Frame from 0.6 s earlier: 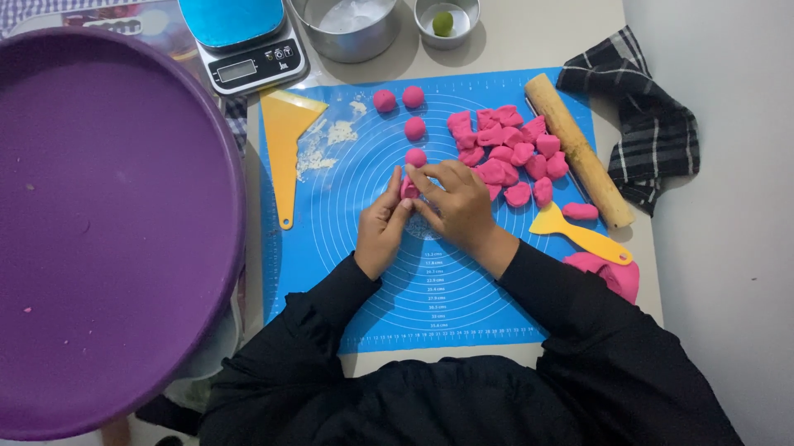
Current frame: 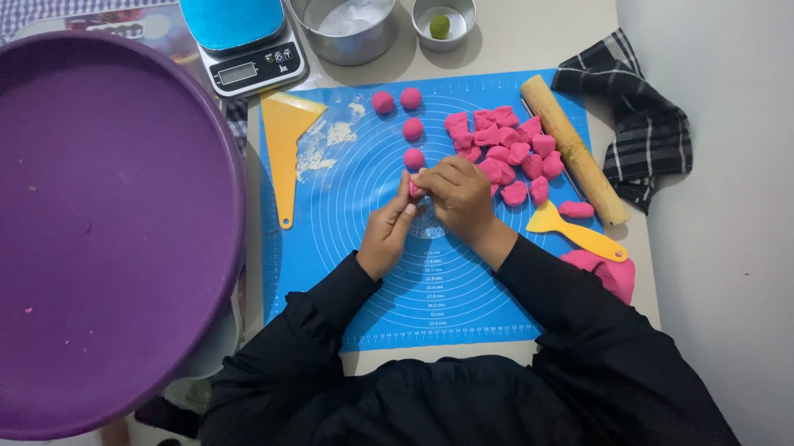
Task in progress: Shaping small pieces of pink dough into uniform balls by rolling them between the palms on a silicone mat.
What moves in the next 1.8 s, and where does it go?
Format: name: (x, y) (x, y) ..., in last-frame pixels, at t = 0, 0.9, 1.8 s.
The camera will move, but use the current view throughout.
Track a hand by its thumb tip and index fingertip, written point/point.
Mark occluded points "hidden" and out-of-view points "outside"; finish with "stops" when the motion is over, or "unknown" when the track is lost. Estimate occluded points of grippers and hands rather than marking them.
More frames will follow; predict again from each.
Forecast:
small pink dough piece: (416, 187) (401, 199) (410, 193)
right hand: (419, 178)/(416, 182) (408, 194)/(393, 187) (411, 190)/(412, 180)

